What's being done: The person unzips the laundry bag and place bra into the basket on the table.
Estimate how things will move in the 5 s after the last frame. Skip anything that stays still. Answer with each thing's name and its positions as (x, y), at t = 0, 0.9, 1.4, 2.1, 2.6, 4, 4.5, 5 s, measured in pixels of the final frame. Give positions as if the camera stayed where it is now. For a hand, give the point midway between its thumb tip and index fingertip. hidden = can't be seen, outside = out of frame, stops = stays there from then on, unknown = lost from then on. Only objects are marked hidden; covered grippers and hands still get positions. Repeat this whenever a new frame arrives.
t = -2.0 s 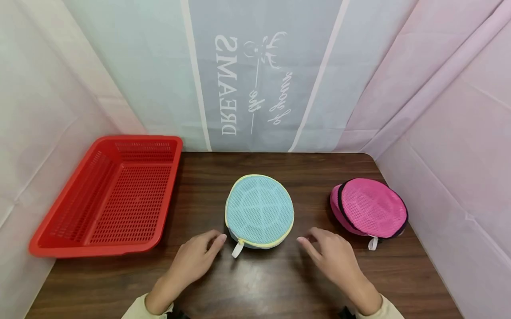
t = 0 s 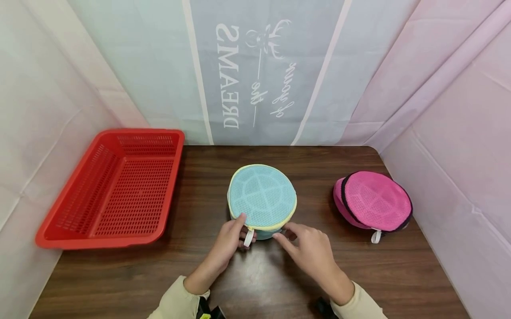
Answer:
left hand: (252, 223) (256, 225) (258, 227) (260, 227) (259, 228) (256, 232) stops
right hand: (281, 237) (271, 241) (272, 241) (276, 244) (276, 247) (275, 249) (283, 249) (292, 246)

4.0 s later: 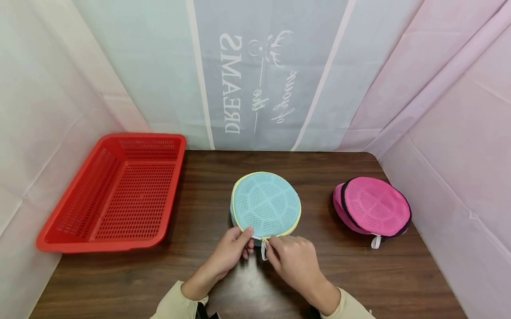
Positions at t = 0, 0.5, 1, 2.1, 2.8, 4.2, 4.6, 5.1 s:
left hand: (257, 236) (257, 237) (254, 237) (250, 238) (250, 237) (247, 226) (245, 226) (251, 230)
right hand: (276, 253) (284, 253) (294, 250) (317, 233) (319, 230) (309, 242) (303, 246) (300, 248)

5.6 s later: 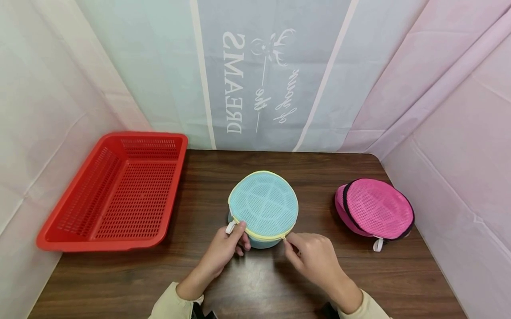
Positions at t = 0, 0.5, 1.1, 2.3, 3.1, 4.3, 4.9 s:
left hand: (250, 235) (255, 239) (259, 242) stops
right hand: (296, 251) (293, 251) (289, 252) (278, 257) (280, 255) (288, 252) (300, 246)

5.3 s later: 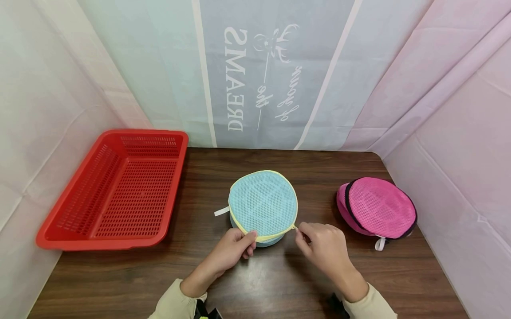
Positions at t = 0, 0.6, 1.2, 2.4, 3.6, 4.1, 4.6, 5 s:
left hand: (258, 245) (257, 247) (256, 248) (255, 246) (248, 234) stops
right hand: (309, 239) (315, 230) (316, 218) (314, 217) (315, 227) (314, 231) (313, 237) (310, 240)

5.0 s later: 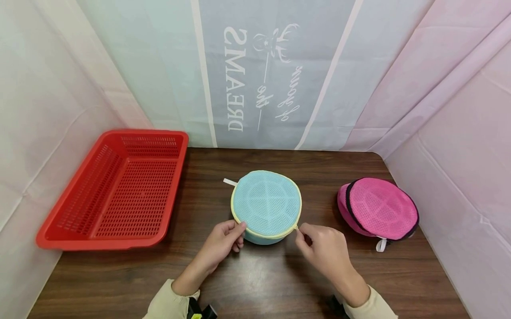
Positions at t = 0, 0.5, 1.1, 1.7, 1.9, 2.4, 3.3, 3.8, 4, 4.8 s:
left hand: (248, 233) (252, 235) (258, 239) (261, 241) stops
right hand: (311, 242) (304, 247) (295, 251) (289, 253) (286, 253) (283, 254) stops

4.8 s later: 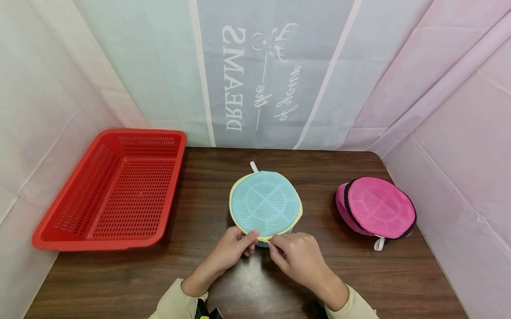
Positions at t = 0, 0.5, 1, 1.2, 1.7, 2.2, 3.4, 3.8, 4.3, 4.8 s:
right hand: (279, 253) (279, 252) (280, 252) (281, 251) (288, 249) (301, 245) (318, 227) (318, 220) stops

